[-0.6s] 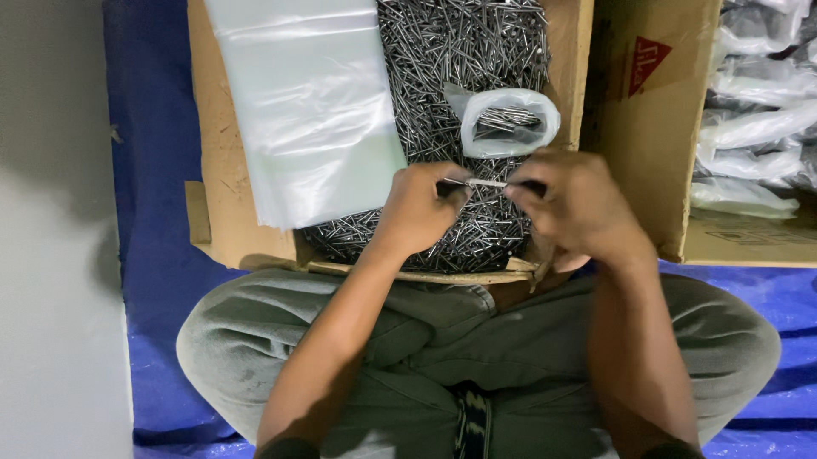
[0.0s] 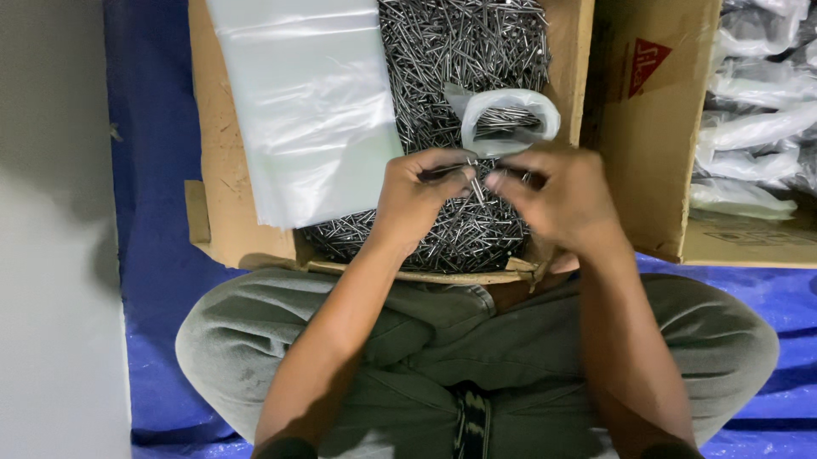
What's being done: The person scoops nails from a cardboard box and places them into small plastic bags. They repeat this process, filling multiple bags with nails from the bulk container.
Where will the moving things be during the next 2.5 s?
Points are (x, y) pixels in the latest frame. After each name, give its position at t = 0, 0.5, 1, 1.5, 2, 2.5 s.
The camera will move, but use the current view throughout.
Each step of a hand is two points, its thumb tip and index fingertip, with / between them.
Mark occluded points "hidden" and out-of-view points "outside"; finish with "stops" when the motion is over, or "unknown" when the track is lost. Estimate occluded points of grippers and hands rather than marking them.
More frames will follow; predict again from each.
small bunch of nails: (477, 182) (462, 163) (469, 177) (472, 168) hidden hidden
left hand: (476, 173)/(474, 157) (460, 163)/(460, 145) (479, 185)/(474, 152) (473, 190)/(469, 160) (458, 167)/(478, 137) (435, 140)/(452, 124)
right hand: (489, 176)/(492, 162) (505, 166)/(509, 166) (487, 182)/(484, 170) (491, 174)/(492, 167) (526, 140)/(530, 127) (546, 146)/(547, 139)

